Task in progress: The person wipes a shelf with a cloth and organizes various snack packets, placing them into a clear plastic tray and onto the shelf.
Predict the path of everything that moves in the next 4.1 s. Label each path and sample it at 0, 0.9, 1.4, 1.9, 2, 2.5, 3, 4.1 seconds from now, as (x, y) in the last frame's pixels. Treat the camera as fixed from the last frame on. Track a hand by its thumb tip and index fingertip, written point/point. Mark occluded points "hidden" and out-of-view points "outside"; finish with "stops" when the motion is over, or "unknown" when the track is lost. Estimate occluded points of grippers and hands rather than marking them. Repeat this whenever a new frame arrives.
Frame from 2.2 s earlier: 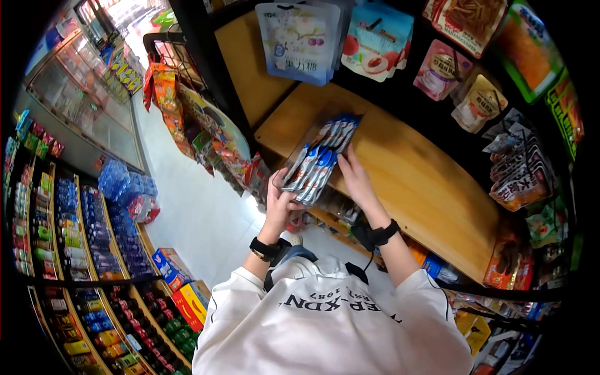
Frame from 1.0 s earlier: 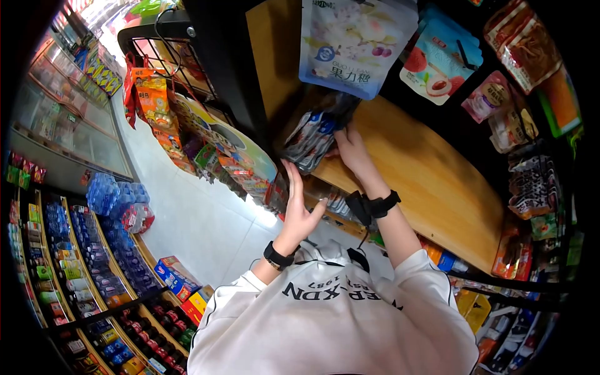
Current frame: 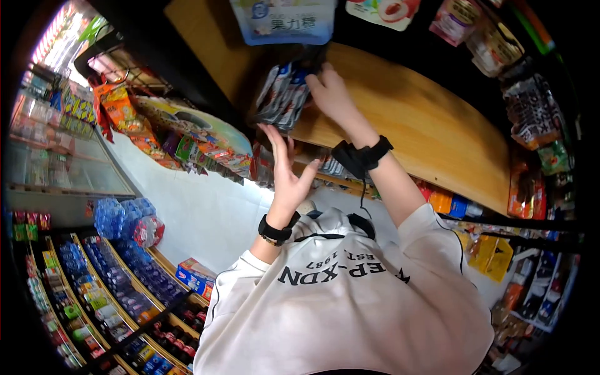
clear tray of silver packets with blue tops: (288, 90) (276, 86) stops
clear tray of silver packets with red tops: hidden hidden hidden hidden hidden hidden (312, 160) (308, 218)
left hand: (315, 158)/(268, 121) (301, 150)/(260, 116) (307, 154)/(268, 119) (303, 152)/(265, 120) (301, 152)/(265, 120) (279, 168)/(275, 156) (323, 160)/(313, 156) (289, 277)/(283, 254)
right hand: (307, 74)/(312, 68) (290, 72)/(294, 85) (294, 73)/(299, 86) (293, 74)/(295, 87) (291, 74)/(292, 85) (367, 138)/(351, 126) (395, 181)/(387, 171) (366, 222)/(356, 209)

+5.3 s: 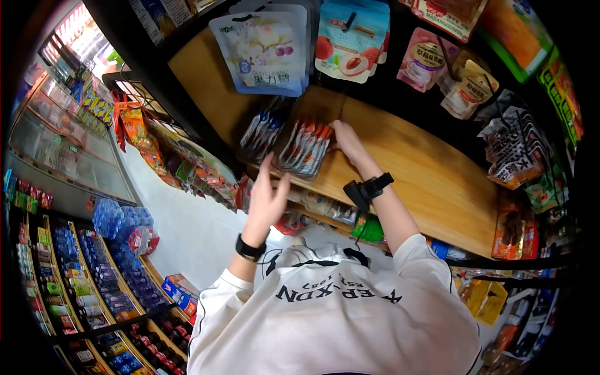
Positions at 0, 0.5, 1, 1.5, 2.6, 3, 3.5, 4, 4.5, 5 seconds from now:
clear tray of silver packets with yellow tops: (330, 208) (330, 208) (330, 208) (330, 208) (332, 233) (325, 281) (361, 233) (348, 151) (346, 145) (352, 144)
left hand: (286, 176)/(272, 156) (305, 190)/(286, 167) (309, 191)/(289, 164) (298, 212)/(292, 200) (309, 257)/(301, 241) (278, 326)/(272, 306) (306, 289)/(292, 260) (328, 198)/(319, 184) (327, 192)/(312, 186) (338, 182)/(326, 166)
right hand: (332, 118)/(324, 125) (329, 118)/(325, 128) (323, 125)/(328, 120) (401, 169)/(388, 155) (389, 267)/(383, 258) (367, 241)/(361, 226) (420, 162)/(398, 164) (388, 93)/(378, 96) (378, 94)/(375, 94) (364, 133)/(382, 119)

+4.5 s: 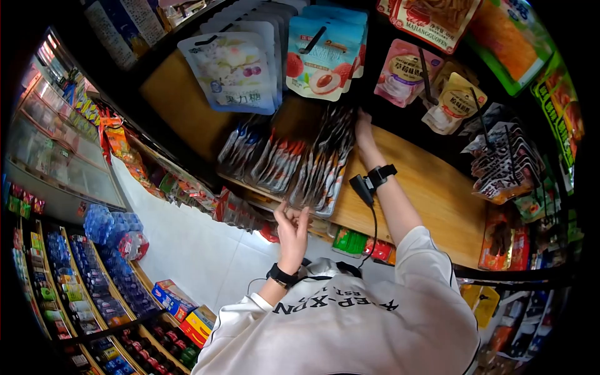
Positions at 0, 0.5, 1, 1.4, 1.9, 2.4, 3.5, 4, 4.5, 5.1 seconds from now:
clear tray of green packets: (350, 241) (350, 241) (350, 241) (350, 241) (350, 241) (350, 241) (309, 302) (373, 279) (382, 192) (371, 177)
left hand: (304, 208)/(290, 201) (312, 201)/(298, 186) (335, 200)/(328, 170) (337, 202)/(329, 170) (336, 196)/(332, 168) (316, 252)/(316, 241) (269, 336)/(275, 312) (317, 322)/(326, 289) (350, 230)/(350, 204) (344, 237)/(331, 209)
right hand: (360, 106)/(358, 105) (342, 148)/(363, 132) (338, 149)/(355, 132) (325, 123)/(351, 98) (338, 128)/(351, 107) (381, 265)/(375, 259) (332, 305)/(321, 291) (380, 313)/(391, 275) (394, 217)/(394, 195) (383, 203)/(386, 182)

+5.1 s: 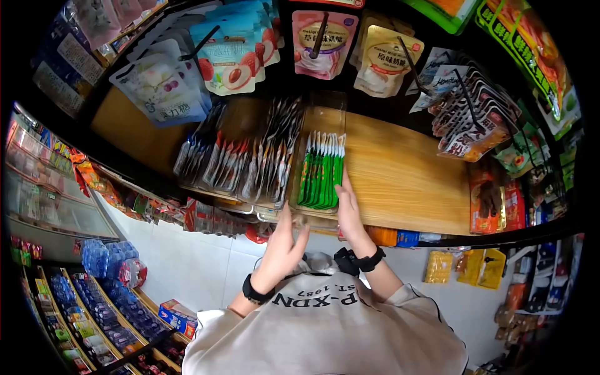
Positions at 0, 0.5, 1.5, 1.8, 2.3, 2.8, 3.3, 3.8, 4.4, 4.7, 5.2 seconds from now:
clear tray of red packets: (354, 232) (354, 232) (354, 232) (353, 227) (319, 283) (355, 288) (381, 190) (361, 168) (360, 173) stops
left hand: (304, 226)/(286, 200) (283, 218)/(285, 211) (326, 241)/(325, 230) (341, 230)/(339, 225) (292, 309)/(298, 294) (304, 328)/(309, 305) (353, 230)/(348, 202) (351, 210)/(332, 186) (336, 219)/(348, 202) (349, 256)/(358, 253) (370, 238)/(362, 231)
right hand: (340, 183)/(342, 162) (336, 182)/(337, 163) (420, 224)/(401, 216) (426, 264)/(410, 259) (368, 279)/(369, 264) (374, 290)/(367, 272) (385, 241)/(397, 210) (377, 209)/(379, 187) (374, 211)/(380, 192) (424, 236)/(414, 243) (406, 259)/(404, 255)

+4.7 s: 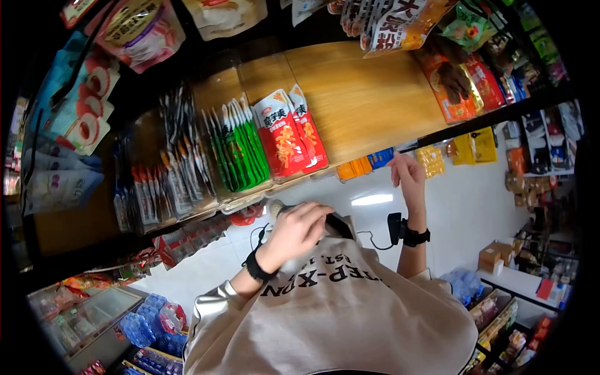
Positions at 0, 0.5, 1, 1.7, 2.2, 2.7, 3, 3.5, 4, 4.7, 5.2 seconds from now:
clear tray of orange packets: (354, 169) (353, 165) (343, 169) (361, 245) (384, 186) (362, 111) (330, 98) (329, 97) (331, 103) stops
clear tray of blue packets: (381, 158) (381, 158) (381, 158) hidden hidden hidden hidden hidden hidden (377, 155) (378, 184)
left hand: (321, 218)/(328, 210) (342, 174)/(331, 169) (330, 180)/(316, 163) (343, 300)/(334, 274) (368, 250)/(356, 218) (372, 175)/(344, 154) (354, 189)/(329, 168) (362, 184)/(327, 161) (359, 193)/(348, 175) (365, 164)/(354, 155) (354, 206)/(349, 189)
right hand: (397, 153)/(388, 164) (389, 181)/(386, 177) (390, 187)/(385, 182) (371, 195)/(355, 176) (401, 143)/(381, 119) (377, 105)/(358, 92) (358, 90)/(339, 77) (348, 87)/(331, 78) (444, 120)/(427, 119) (446, 178)/(436, 177) (402, 181)/(393, 171)

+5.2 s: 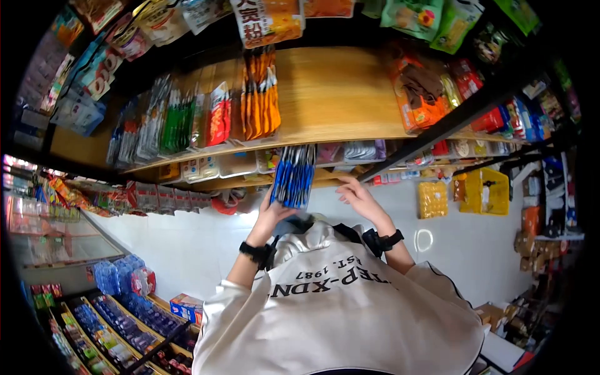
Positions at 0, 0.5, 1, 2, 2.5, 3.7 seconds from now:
clear tray of blue packets: (294, 176) (299, 211) (328, 199) (325, 106) (301, 88) (314, 93)
left hand: (278, 197)/(281, 182) (258, 251)/(264, 227) (269, 240)/(284, 211) (312, 178)/(299, 152) (291, 212)/(293, 196) (278, 185)/(289, 175)
right hand: (341, 188)/(339, 177) (338, 182)/(332, 166) (371, 193)/(368, 174) (344, 153)/(342, 130) (327, 123)/(319, 106) (309, 52)/(309, 51)

